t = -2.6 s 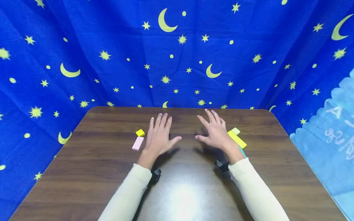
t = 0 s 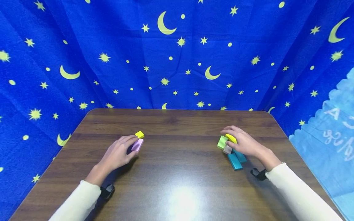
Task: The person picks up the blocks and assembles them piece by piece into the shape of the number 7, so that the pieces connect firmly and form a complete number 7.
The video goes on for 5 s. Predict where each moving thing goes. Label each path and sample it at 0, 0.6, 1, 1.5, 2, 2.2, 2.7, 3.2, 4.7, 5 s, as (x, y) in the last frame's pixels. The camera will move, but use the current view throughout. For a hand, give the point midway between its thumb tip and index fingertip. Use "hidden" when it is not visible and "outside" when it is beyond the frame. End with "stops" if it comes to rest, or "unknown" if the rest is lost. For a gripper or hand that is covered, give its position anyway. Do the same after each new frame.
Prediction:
left hand: (136, 145) (137, 145) (138, 145) (154, 139) (186, 134) (193, 135) (210, 140) (219, 141) (218, 145) (217, 143)
right hand: (222, 138) (223, 138) (224, 138) (224, 140) (226, 141) (228, 143) (232, 146) (228, 146) stops

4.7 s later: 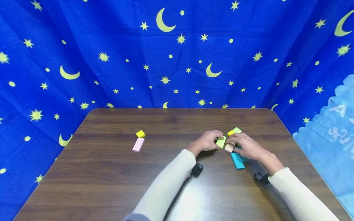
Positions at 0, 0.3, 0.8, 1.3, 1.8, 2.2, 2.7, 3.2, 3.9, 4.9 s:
light green rectangular block: (221, 142) (218, 141) (209, 140) (200, 143) (195, 154) (184, 161) (177, 162) stops
beige wooden block: (230, 147) (230, 147) (229, 148) (228, 148) (228, 148) (226, 147) (225, 146) (222, 143) (216, 141) (193, 145)
left hand: (220, 144) (218, 142) (208, 142) (200, 145) (194, 156) (183, 163) (176, 165) stops
right hand: (229, 147) (229, 146) (227, 146) (226, 147) (226, 147) (225, 146) (224, 145) (221, 142) (215, 139) (192, 144)

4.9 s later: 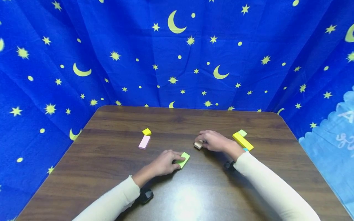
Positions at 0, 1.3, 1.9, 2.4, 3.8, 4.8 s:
beige wooden block: (199, 145) (190, 150) stops
right hand: (197, 144) (190, 148) (191, 147) (190, 147) (190, 150) (195, 147)

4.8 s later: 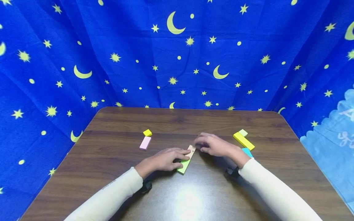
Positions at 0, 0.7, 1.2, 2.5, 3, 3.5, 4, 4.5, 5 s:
teal rectangular block: (242, 160) (242, 160) (242, 160) (238, 163) (234, 158) (224, 146) (214, 141) (202, 140) (197, 142)
right hand: (196, 147) (237, 149) (244, 155) (236, 164) (232, 158) (223, 145) (212, 140) (201, 139) (195, 142)

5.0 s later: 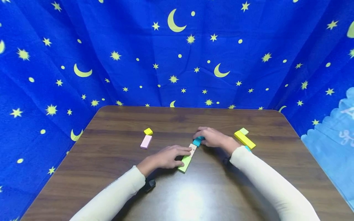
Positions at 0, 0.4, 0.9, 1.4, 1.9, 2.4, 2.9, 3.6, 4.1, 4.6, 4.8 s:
right hand: (196, 141) (195, 141) (194, 141) (195, 142) (195, 142) (195, 142) (198, 140) (244, 144) (250, 148) stops

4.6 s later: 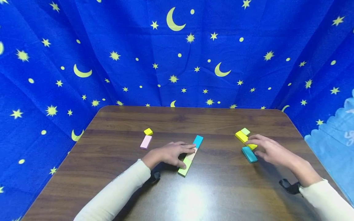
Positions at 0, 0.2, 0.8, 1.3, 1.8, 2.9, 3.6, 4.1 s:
long yellow block: (246, 140) (246, 140) (245, 139) (246, 140) (243, 141) (238, 139) (228, 131) (216, 131)
right hand: (249, 148) (250, 147) (246, 138) (244, 139) (241, 140) (237, 139) (228, 129) (215, 129)

